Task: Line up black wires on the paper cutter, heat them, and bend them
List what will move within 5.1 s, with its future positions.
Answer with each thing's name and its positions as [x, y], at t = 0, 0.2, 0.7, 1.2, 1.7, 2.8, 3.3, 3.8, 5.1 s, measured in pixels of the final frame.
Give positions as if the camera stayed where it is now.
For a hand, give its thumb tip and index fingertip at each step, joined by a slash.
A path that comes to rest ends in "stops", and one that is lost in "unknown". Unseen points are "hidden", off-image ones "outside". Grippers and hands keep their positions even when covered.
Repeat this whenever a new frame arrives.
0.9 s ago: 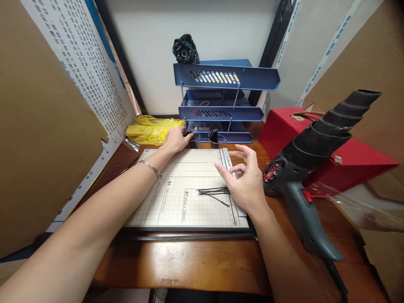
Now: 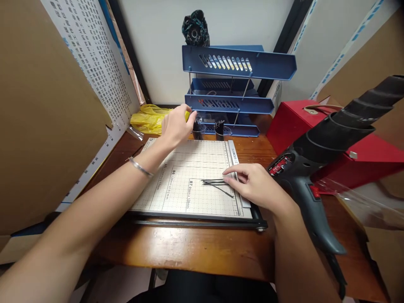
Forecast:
bundle of black wires: [218, 183] [218, 183] [217, 184] [216, 182] [217, 183] [220, 183] [221, 182] [222, 182] [226, 182]
left hand: [196, 114]/[191, 114] [208, 140]/[201, 147] [216, 177]/[208, 180] [215, 185]/[210, 182] [213, 183]/[212, 182] [214, 181]/[213, 183] [214, 181]/[212, 183] [217, 182]/[216, 183] [239, 219]/[224, 178]
right hand: [226, 180]/[223, 179] [220, 191]/[219, 180] [226, 186]/[222, 186] stops

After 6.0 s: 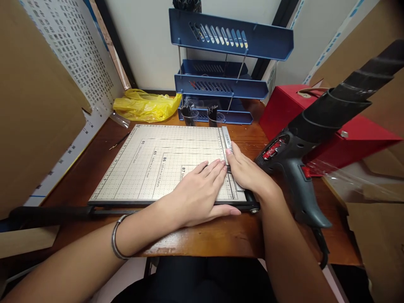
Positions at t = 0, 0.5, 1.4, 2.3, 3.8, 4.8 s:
right hand: [227, 148]/[231, 142] [233, 167]/[230, 144] [237, 159]/[229, 147] [229, 169]/[225, 149] [231, 162]/[224, 149] [228, 164]/[223, 164]

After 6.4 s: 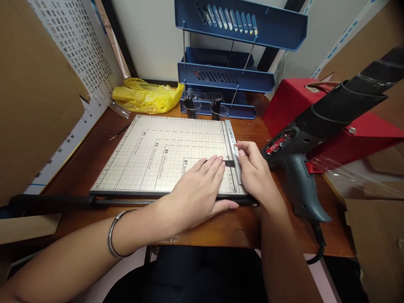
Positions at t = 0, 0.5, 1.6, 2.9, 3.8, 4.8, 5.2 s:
bundle of black wires: [226, 163] [224, 161] [226, 162] [212, 162] [208, 162] stops
right hand: [241, 151]/[235, 148] [228, 158]/[228, 144] [230, 157]/[229, 147] [227, 157]/[228, 162] stops

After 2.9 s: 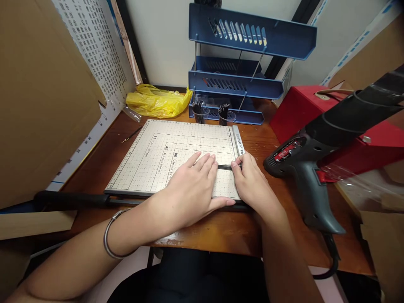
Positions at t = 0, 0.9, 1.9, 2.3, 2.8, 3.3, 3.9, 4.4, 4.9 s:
left hand: [236, 201]/[218, 161] [219, 174]/[211, 163] [208, 163]/[207, 170] [206, 163]/[206, 168] [210, 161]/[207, 165] stops

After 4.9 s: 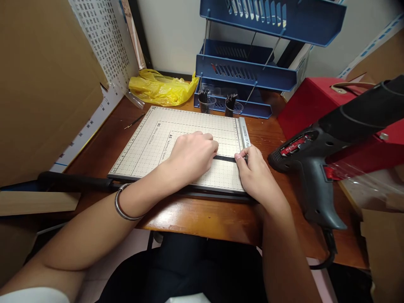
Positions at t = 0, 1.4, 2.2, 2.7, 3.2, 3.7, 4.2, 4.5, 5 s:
left hand: [213, 150]/[211, 155] [212, 155]/[207, 164] [214, 155]/[211, 161] [216, 154]/[215, 161] [215, 155]/[220, 155] [216, 156]/[214, 160] [221, 157]/[217, 159] [222, 157]/[219, 158] [221, 162]/[217, 154]

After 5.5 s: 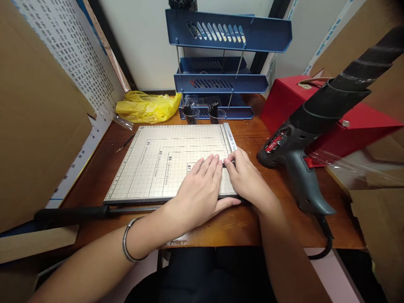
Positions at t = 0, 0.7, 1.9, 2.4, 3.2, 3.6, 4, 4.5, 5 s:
left hand: [241, 202]/[222, 161] [236, 211]/[218, 162] unknown
right hand: [228, 160]/[229, 164] [228, 160]/[230, 164] [227, 160]/[234, 155] [232, 156]/[232, 159] [231, 160]/[237, 149] [231, 160]/[237, 150] [229, 160]/[235, 148] [227, 160]/[233, 137] [227, 162]/[231, 135]

